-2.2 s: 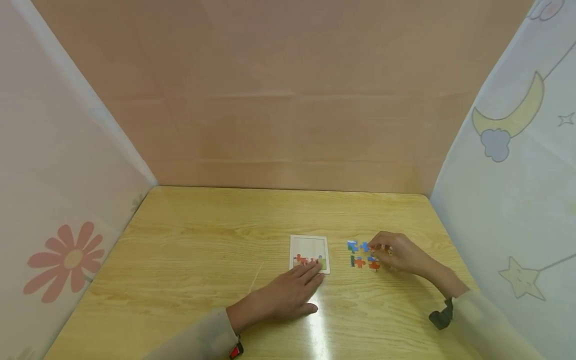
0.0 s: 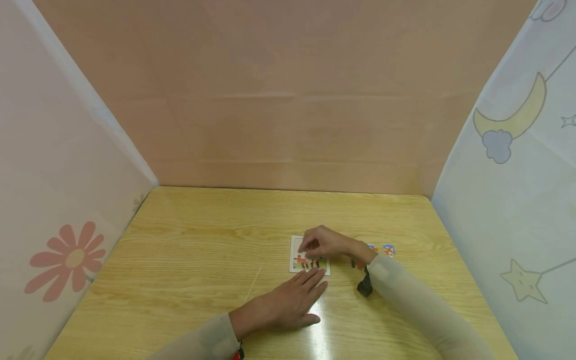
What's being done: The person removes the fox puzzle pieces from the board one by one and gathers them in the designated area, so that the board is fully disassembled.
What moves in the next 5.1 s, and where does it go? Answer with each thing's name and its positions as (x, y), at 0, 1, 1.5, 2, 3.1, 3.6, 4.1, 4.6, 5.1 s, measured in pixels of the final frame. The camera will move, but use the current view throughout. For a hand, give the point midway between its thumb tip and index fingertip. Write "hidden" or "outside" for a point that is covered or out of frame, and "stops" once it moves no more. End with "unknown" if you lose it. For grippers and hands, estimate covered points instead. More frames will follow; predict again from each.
orange and green corner puzzle piece: (300, 261) (299, 261) (299, 261) (299, 262) (318, 256) (332, 259) (344, 267) (352, 274) (357, 278)
right hand: (307, 258) (305, 261) (304, 261) (303, 260) (323, 255) (336, 258) (349, 265) (358, 273) (363, 278)

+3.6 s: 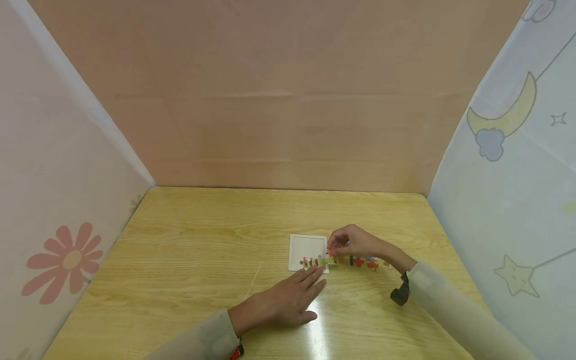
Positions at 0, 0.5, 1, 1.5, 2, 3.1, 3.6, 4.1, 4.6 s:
orange and green corner puzzle piece: (331, 256) (343, 264) (351, 271) (356, 275) stops
right hand: (335, 256) (348, 262) (357, 270) (362, 275) (363, 277) (350, 262) (334, 254) (319, 252) (313, 256)

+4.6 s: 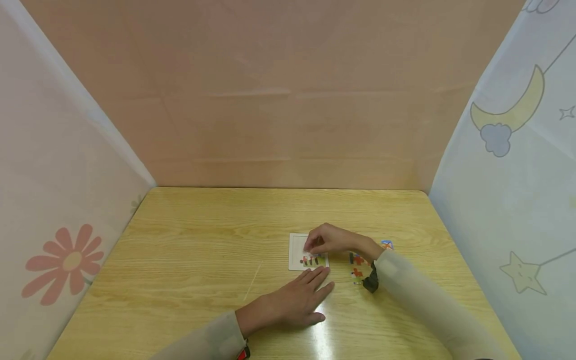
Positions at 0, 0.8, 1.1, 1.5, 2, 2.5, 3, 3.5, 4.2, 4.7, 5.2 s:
puzzle piece with fox legs: (309, 261) (309, 261) (309, 261) (309, 261) (309, 262) (308, 261) (311, 254) (323, 250) (347, 260) (362, 268) (371, 274)
right hand: (313, 256) (309, 260) (309, 260) (309, 260) (310, 261) (311, 260) (314, 253) (326, 249) (351, 258) (367, 266) (377, 272)

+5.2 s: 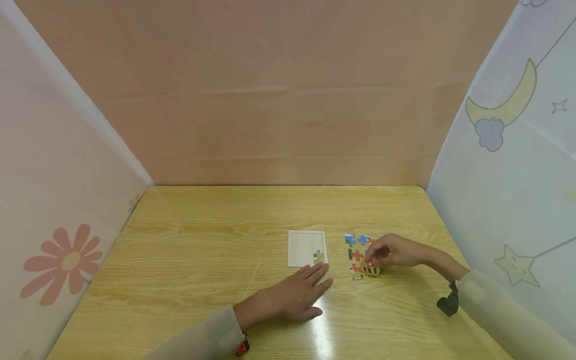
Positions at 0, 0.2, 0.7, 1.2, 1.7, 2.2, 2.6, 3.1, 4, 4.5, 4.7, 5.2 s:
right hand: (377, 267) (379, 268) (380, 271) (380, 272) (373, 265) (355, 259) (342, 253) (331, 252) (324, 254) stops

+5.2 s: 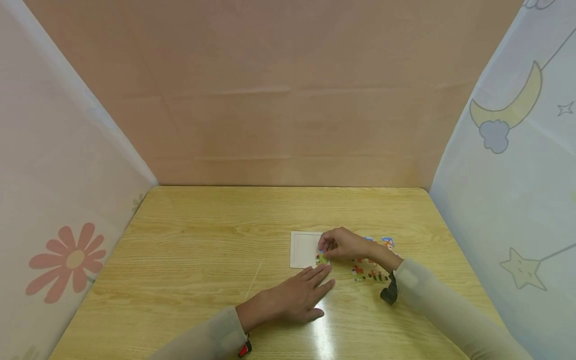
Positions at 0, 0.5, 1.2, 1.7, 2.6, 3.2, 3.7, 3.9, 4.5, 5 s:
green corner puzzle piece with blue tab: (322, 259) (322, 258) (328, 253) (339, 253) (363, 259) (380, 264) (391, 268) (395, 271) stops
right hand: (327, 257) (328, 257) (333, 250) (344, 250) (369, 258) (387, 263) (399, 268) (402, 269) (407, 272) (406, 273)

